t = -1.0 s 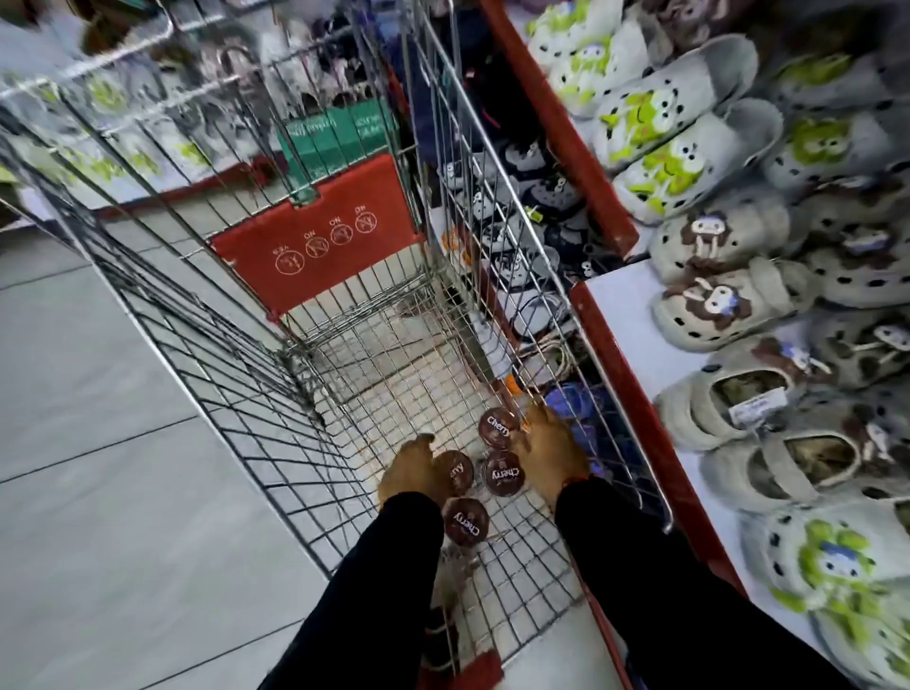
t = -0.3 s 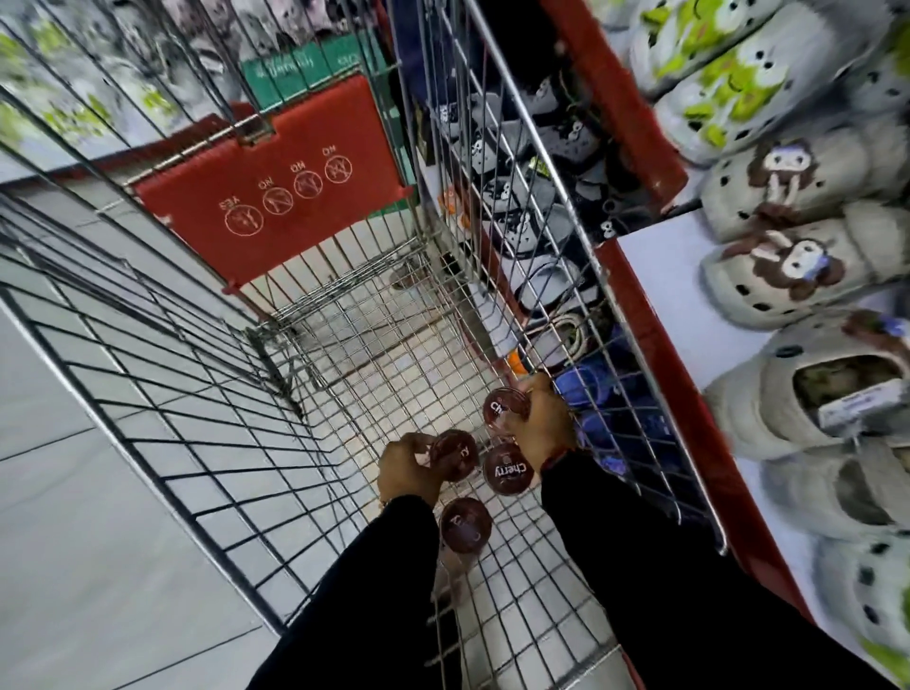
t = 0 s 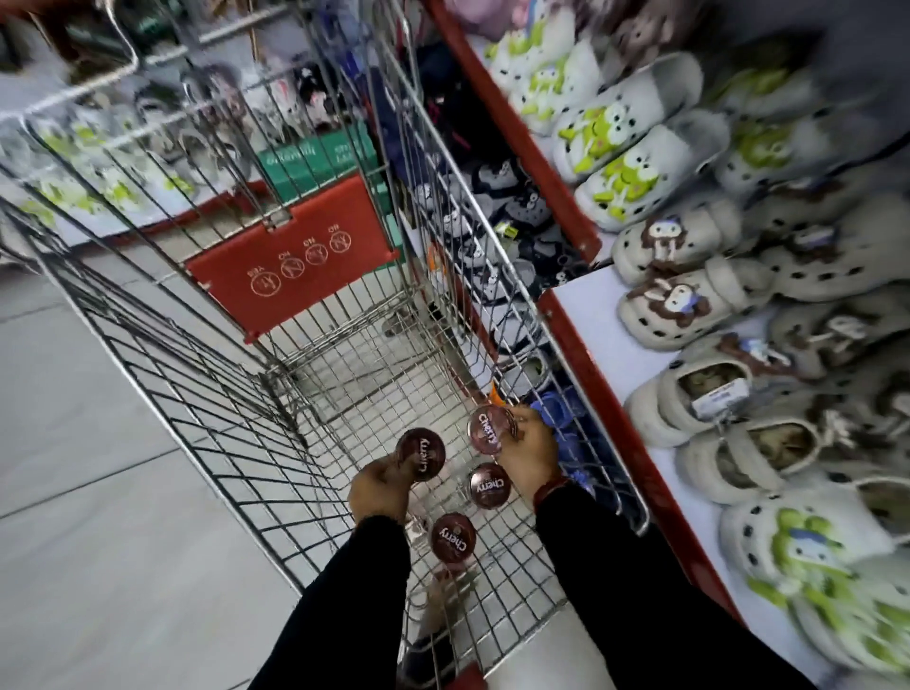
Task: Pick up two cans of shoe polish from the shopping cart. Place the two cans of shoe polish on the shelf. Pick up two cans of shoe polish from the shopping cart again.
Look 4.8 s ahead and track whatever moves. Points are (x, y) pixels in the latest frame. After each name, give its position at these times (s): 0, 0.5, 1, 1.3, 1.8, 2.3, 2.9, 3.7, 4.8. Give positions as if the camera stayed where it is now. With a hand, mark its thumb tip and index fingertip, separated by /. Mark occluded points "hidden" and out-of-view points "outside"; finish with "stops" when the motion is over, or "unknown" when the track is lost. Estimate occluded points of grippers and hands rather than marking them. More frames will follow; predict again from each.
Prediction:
round Cherry shoe polish tin: (421, 454) (492, 494) hidden hidden hidden hidden hidden hidden hidden
round Cherry shoe polish tin: (492, 428) (620, 473) hidden hidden hidden hidden hidden hidden hidden
left hand: (418, 454)/(405, 464) (473, 504)/(465, 495) unknown
right hand: (498, 427)/(504, 416) (656, 498)/(660, 470) unknown

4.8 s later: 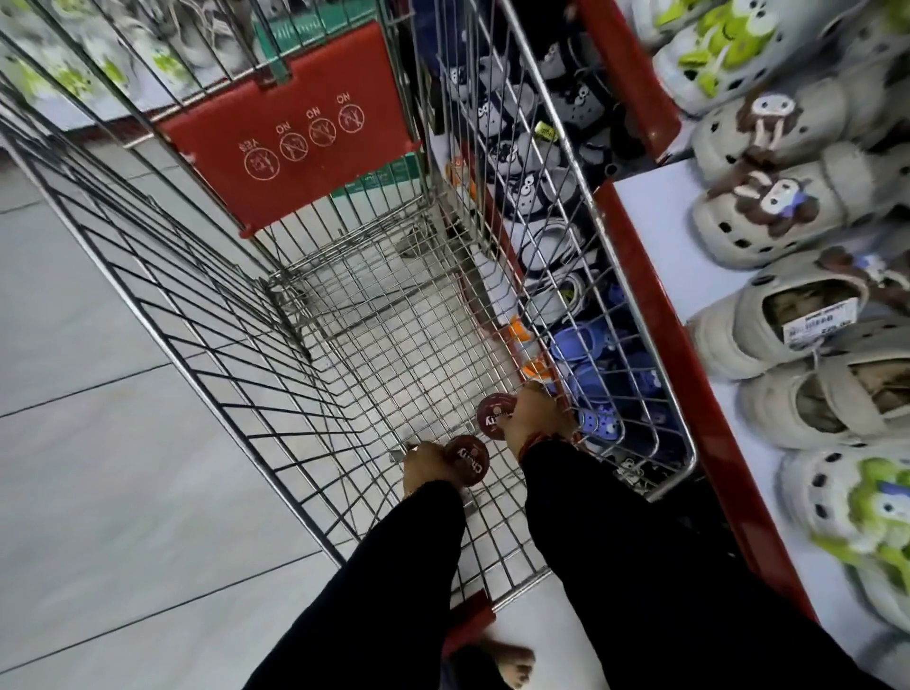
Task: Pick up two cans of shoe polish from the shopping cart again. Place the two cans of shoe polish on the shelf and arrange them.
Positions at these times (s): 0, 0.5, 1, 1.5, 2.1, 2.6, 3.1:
round Cherry shoe polish tin: (465, 460) (453, 417) outside hidden hidden hidden hidden
round Cherry shoe polish tin: (499, 415) (530, 377) outside hidden hidden hidden hidden
left hand: (467, 459)/(444, 457) (445, 420)/(426, 415) (849, 481)/(798, 430) unknown
right hand: (505, 417)/(528, 397) (550, 386)/(556, 380) outside unknown

